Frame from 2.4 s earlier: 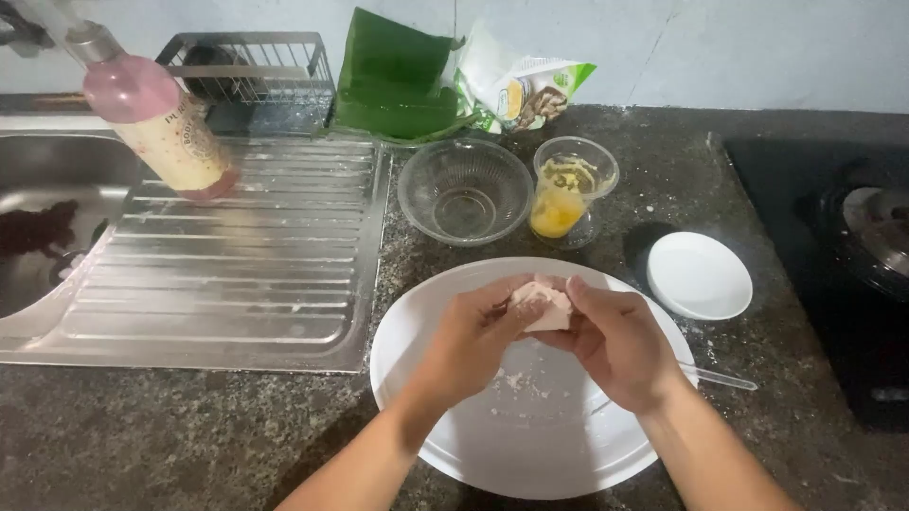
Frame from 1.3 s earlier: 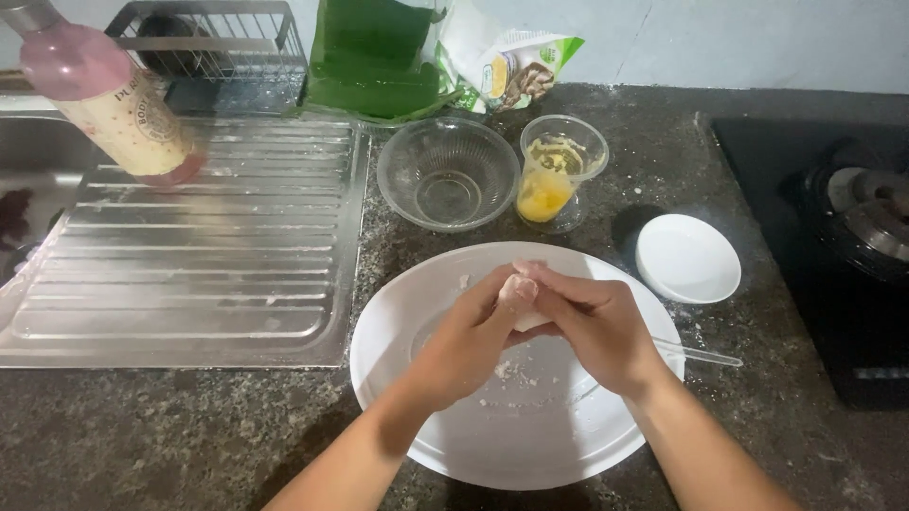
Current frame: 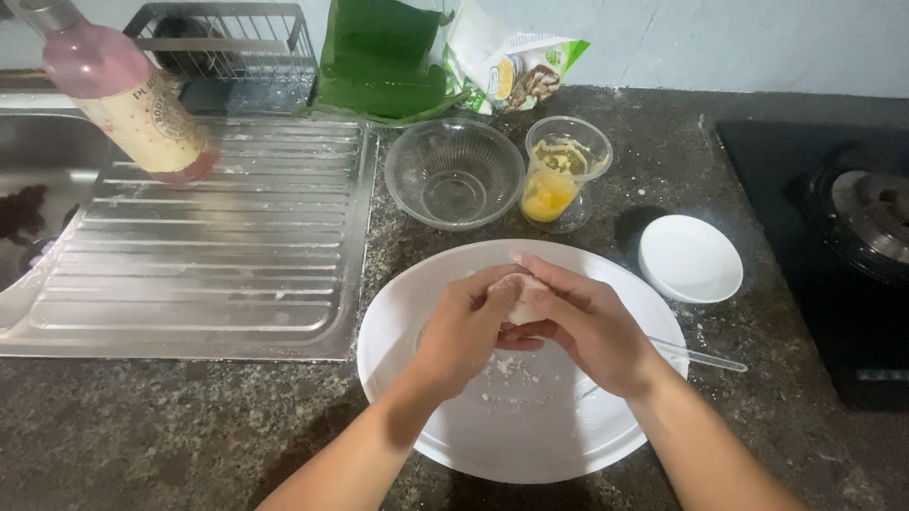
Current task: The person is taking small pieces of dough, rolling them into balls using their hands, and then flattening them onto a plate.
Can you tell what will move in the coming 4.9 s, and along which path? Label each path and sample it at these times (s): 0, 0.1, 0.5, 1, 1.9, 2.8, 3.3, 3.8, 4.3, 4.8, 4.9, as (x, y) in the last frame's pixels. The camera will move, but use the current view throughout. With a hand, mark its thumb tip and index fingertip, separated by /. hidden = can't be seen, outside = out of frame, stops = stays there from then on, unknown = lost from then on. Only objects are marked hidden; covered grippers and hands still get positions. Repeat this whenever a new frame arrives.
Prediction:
small white dough ball: (520, 298) (523, 297) (539, 292) (541, 286) (530, 276) (536, 297) (499, 302) (459, 307) (517, 299) (566, 292) (559, 295)
left hand: (527, 278)/(547, 271) (515, 275)/(542, 270) (544, 301)/(525, 256) (532, 300)/(537, 237) (522, 285)/(545, 236) (505, 268)/(536, 223) (544, 299)/(548, 290) (441, 228)/(468, 319) (484, 245)/(500, 284) (555, 339)/(558, 244) (535, 319)/(545, 228)
right hand: (530, 291)/(506, 267) (523, 292)/(503, 268) (529, 289)/(515, 269) (570, 290)/(527, 249) (554, 303)/(523, 256) (567, 299)/(545, 277) (534, 297)/(506, 312) (539, 297)/(524, 337) (515, 304)/(499, 264) (570, 260)/(532, 253) (563, 265)/(522, 259)

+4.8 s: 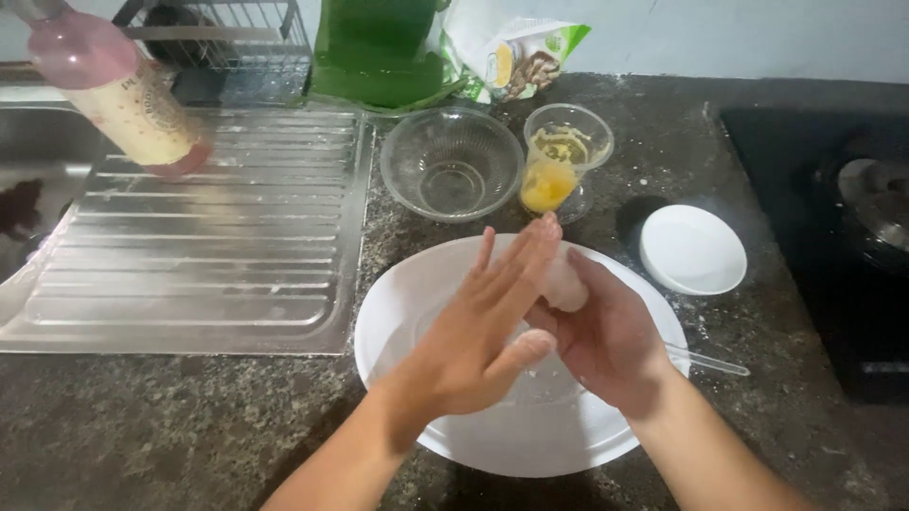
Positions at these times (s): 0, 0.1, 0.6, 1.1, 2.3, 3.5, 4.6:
small white dough ball: (564, 285) (558, 288) (613, 308) hidden (584, 343) (594, 344) hidden
left hand: (551, 334)/(555, 236) (531, 314)/(541, 219) (527, 289)/(539, 218) (569, 332)/(574, 255) (599, 363)/(587, 323) (592, 364)/(629, 321) (558, 353)/(651, 340)
right hand: (569, 252)/(529, 245) (561, 257)/(520, 252) (601, 240)/(625, 317) (611, 238)/(505, 251) (777, 228)/(657, 188) (780, 225)/(666, 176) (793, 222)/(693, 176)

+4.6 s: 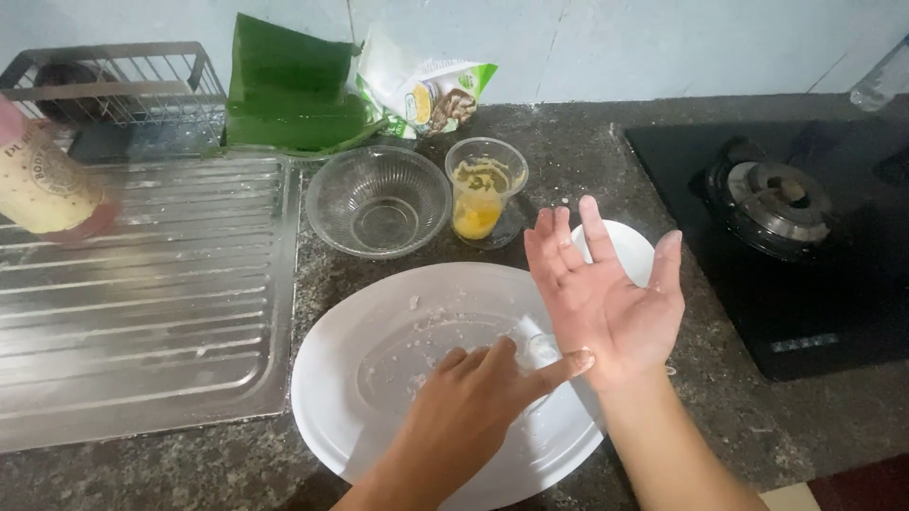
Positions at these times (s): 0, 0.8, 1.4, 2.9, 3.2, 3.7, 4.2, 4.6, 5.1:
small white dough ball: hidden (462, 290) (545, 280) (430, 390) (418, 403) (420, 383) (403, 367) (406, 360) (421, 340)
left hand: (497, 382)/(577, 358) (436, 300)/(464, 278) (343, 251)/(389, 251) (333, 303)/(330, 283) (328, 306)/(335, 276) (322, 310)/(331, 276) (324, 307)/(332, 274) (320, 307)/(334, 275) (316, 310)/(329, 279)
right hand: (678, 235)/(592, 201) (455, 338)/(456, 260) (568, 264)/(526, 266) (427, 416)/(438, 372) (408, 428)/(422, 391) (431, 377)/(434, 371) (362, 425)/(418, 361) (386, 390)/(403, 339) (419, 365)/(424, 330)

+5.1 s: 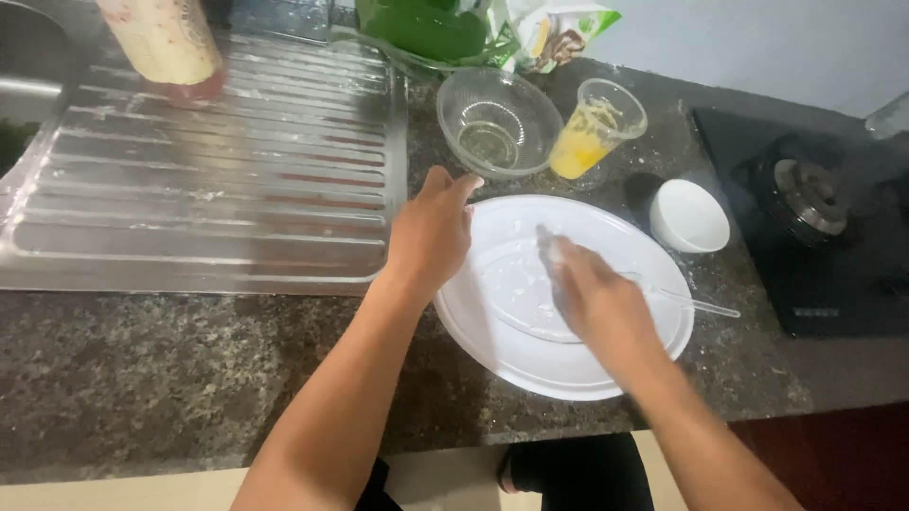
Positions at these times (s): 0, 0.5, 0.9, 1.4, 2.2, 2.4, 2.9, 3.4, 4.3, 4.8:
small white dough ball: (563, 248) (586, 231) (585, 229) (591, 238) (589, 233) (590, 241) (579, 241) (592, 228) (595, 227) (585, 232)
left hand: (463, 209)/(473, 184) (555, 237)/(554, 194) (583, 260)/(584, 196) (579, 257)/(588, 217) (588, 257)/(597, 193) (583, 259)/(596, 210) (586, 234)/(585, 225) (602, 233)/(598, 212) (577, 241)/(589, 215) (583, 227)/(593, 223)
right hand: (563, 268)/(563, 241) (589, 225)/(566, 213) (613, 220)/(566, 205) (612, 226)/(564, 216) (626, 226)/(570, 200) (635, 226)/(584, 190) (596, 275)/(567, 209) (597, 249)/(583, 202) (616, 222)/(583, 228) (621, 223)/(582, 213)

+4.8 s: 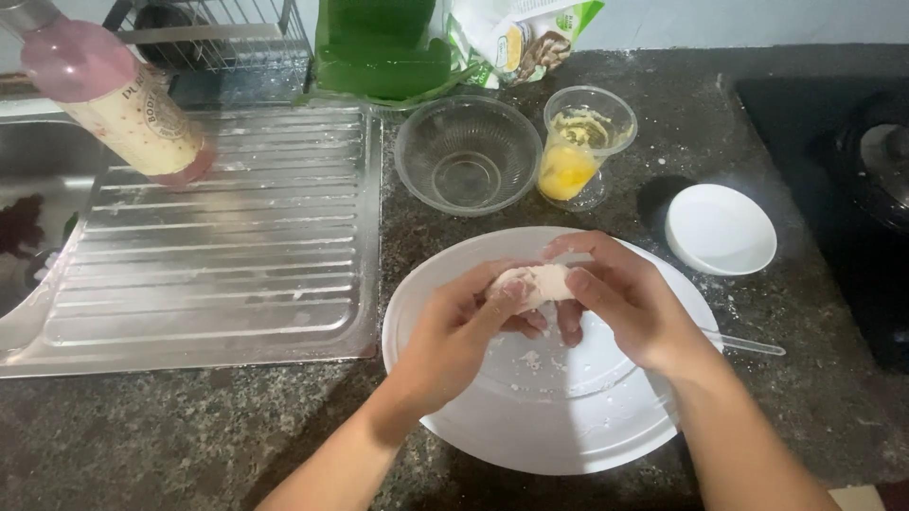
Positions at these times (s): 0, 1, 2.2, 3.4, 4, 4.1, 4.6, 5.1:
small white dough ball: (534, 285) (528, 323) hidden (494, 285) (515, 278) (516, 275) (508, 280) (514, 284)
left hand: (521, 285)/(544, 273) (553, 288)/(561, 312) (503, 247)/(538, 295) (476, 220)/(498, 290) (517, 258)/(543, 250) (517, 235)/(543, 229) (511, 234)/(542, 262) (515, 233)/(502, 324)
right hand: (577, 271)/(538, 258) (520, 322)/(518, 336) (539, 322)/(517, 274) (566, 300)/(549, 256) (548, 317)/(536, 260) (547, 317)/(537, 260) (565, 301)/(550, 251) (562, 308)/(542, 265)

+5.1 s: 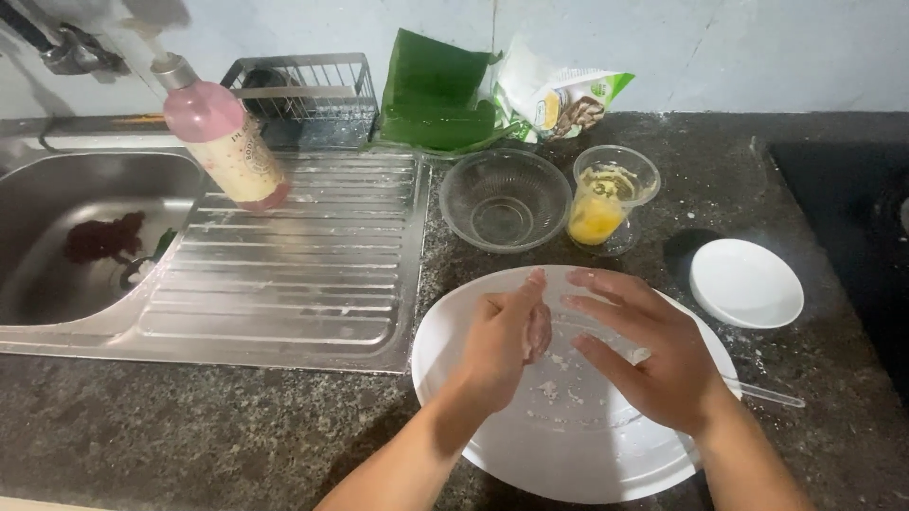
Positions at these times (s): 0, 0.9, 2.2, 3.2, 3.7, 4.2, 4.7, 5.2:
small white dough ball: (538, 317) (547, 325) (568, 331) (545, 307) (536, 297) hidden hidden hidden
left hand: (541, 270)/(524, 349) (527, 275)/(567, 315) (561, 279)/(546, 348) (508, 254)/(507, 324) (504, 253)/(547, 246) (461, 286)/(469, 270) (440, 299)/(418, 316) (439, 307)/(434, 294)
right hand: (580, 340)/(563, 301) (568, 343)/(555, 320) (563, 354)/(545, 301) (589, 325)/(585, 269) (541, 337)/(541, 287) (489, 427)/(530, 370) (516, 427)/(502, 386) (473, 333)/(485, 312)

